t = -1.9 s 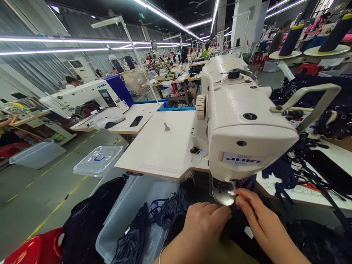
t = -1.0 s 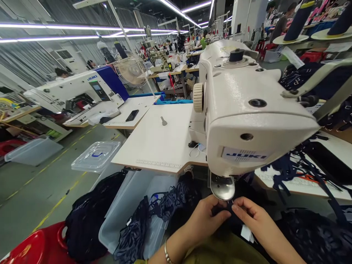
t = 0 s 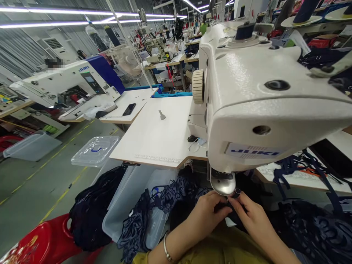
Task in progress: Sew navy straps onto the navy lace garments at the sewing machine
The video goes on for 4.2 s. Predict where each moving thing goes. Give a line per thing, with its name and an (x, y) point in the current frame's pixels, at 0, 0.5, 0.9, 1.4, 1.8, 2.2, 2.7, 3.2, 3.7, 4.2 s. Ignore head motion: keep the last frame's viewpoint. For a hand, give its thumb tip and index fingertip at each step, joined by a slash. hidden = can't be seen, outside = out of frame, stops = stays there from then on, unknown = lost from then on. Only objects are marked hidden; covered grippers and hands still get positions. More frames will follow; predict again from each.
navy lace garment: (233, 219) (231, 219) (233, 219) (231, 218) (234, 222) (236, 225) (235, 214) (238, 217) (243, 212) (244, 209)
navy strap with slider: (234, 196) (234, 203) (239, 196) (241, 199) (245, 203) (251, 210) (246, 182) (229, 176) stops
left hand: (230, 212)/(232, 207) (227, 206)/(228, 214) (232, 214)/(234, 209) (229, 210)/(225, 212) (227, 210)/(226, 214) (233, 213)/(229, 215) (223, 195)/(222, 187) (230, 206)/(232, 190) (228, 196)/(230, 184) (232, 193)/(229, 177)
right hand: (231, 200)/(228, 201) (233, 207)/(225, 206) (231, 200)/(229, 202) (233, 200)/(229, 205) (235, 210)/(237, 217) (239, 213)/(241, 222) (234, 189)/(235, 187) (229, 176)/(229, 171) (230, 166)/(225, 161) (229, 161)/(224, 159)

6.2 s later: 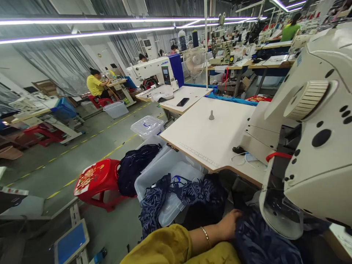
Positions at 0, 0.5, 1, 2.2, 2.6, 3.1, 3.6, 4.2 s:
navy lace garment: (263, 241) (214, 191) (217, 195) stops
navy lace garment: hidden outside outside (284, 237) outside (305, 263) stops
left hand: (249, 216)/(246, 207) (196, 191)/(196, 187) (236, 204)/(237, 205) (304, 255)/(292, 240) (290, 229)/(275, 221) (281, 238)/(295, 226) (275, 227)/(289, 216) (275, 225)/(287, 214)

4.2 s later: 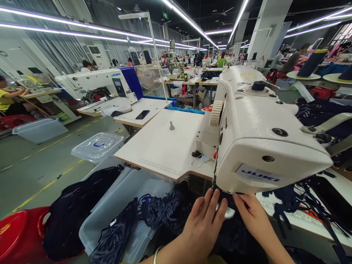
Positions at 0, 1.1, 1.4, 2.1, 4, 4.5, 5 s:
navy lace garment: (237, 236) (234, 236) (232, 237) (221, 230) (224, 218) (223, 228) (253, 235)
left hand: (220, 215)/(226, 201) (222, 214)/(224, 200) (223, 212)/(226, 201) (200, 207)/(213, 200) unknown
right hand: (235, 196)/(230, 199) (236, 196)/(232, 189) (234, 210)/(229, 205) (228, 202)/(226, 204) (233, 192)/(231, 194) (230, 230)/(229, 237) (323, 215)/(321, 218)

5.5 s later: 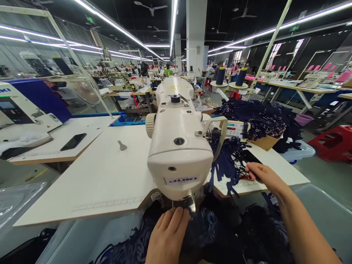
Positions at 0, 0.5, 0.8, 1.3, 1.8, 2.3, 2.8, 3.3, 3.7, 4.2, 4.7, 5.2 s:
navy lace garment: (202, 231) (202, 234) (197, 240) (198, 240) (198, 240) (201, 236) (204, 232) (207, 228) (207, 226) stops
navy strap with slider: (247, 171) (252, 145) (203, 195) (195, 201) (194, 202) (195, 202) hidden hidden hidden hidden hidden hidden
left hand: (186, 224)/(189, 211) (190, 229)/(195, 216) (184, 227)/(191, 216) (191, 233)/(195, 220) (187, 237)/(194, 219) (192, 232)/(196, 217) (193, 232)/(196, 213) (200, 219)/(194, 203) (200, 219)/(194, 204) (201, 222)/(191, 207) (200, 224)/(192, 206) (201, 220)/(193, 205)
right hand: (247, 162)/(247, 171) (248, 149)/(242, 152) (199, 197)/(203, 202) (194, 198)/(194, 196) (193, 198)/(193, 193) (197, 196)/(195, 191) (193, 194)/(189, 197) (190, 188)/(189, 190) (191, 181)/(190, 176) (186, 190)/(185, 189) (186, 191)/(185, 181) (191, 188)/(188, 185)

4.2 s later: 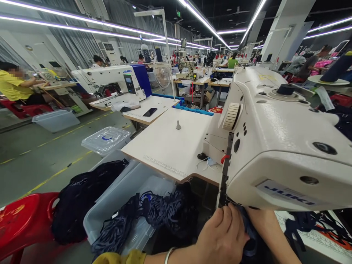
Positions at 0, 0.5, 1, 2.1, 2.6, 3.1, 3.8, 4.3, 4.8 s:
navy lace garment: (251, 238) (249, 237) (251, 240) (235, 226) (218, 220) (182, 210) (233, 258) (237, 259) (248, 260)
navy strap with slider: hidden hidden hidden (259, 205) (259, 204) outside (234, 234) (237, 236) (248, 238)
left hand: (249, 234)/(239, 212) (245, 235)/(240, 211) (249, 233)/(242, 211) (213, 209)/(206, 208) unknown
right hand: (235, 192)/(232, 189) (237, 193)/(234, 182) (240, 193)/(236, 188) (239, 186)/(234, 172) (260, 188)/(254, 181) outside (240, 244)/(234, 241) (241, 244)/(234, 247) (255, 235)/(243, 232)

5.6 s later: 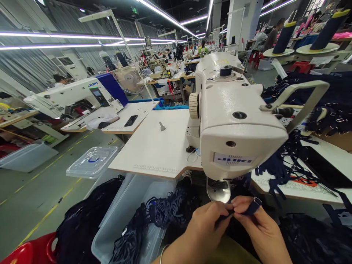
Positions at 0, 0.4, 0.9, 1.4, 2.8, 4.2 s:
navy lace garment: (234, 231) (233, 235) (229, 228) (231, 221) (233, 220) (228, 229)
navy strap with slider: (253, 207) (260, 222) (232, 191) (226, 185) (229, 185) (237, 195)
left hand: (228, 217)/(229, 219) (229, 223)/(233, 222) (222, 212)/(219, 206) (218, 210)/(227, 201) (224, 214)/(228, 202) (228, 212)/(229, 212)
right hand: (235, 211)/(235, 213) (239, 218)/(239, 225) (227, 202)/(224, 202) (225, 186)/(227, 181) (228, 192)/(233, 198) (232, 210)/(229, 211)

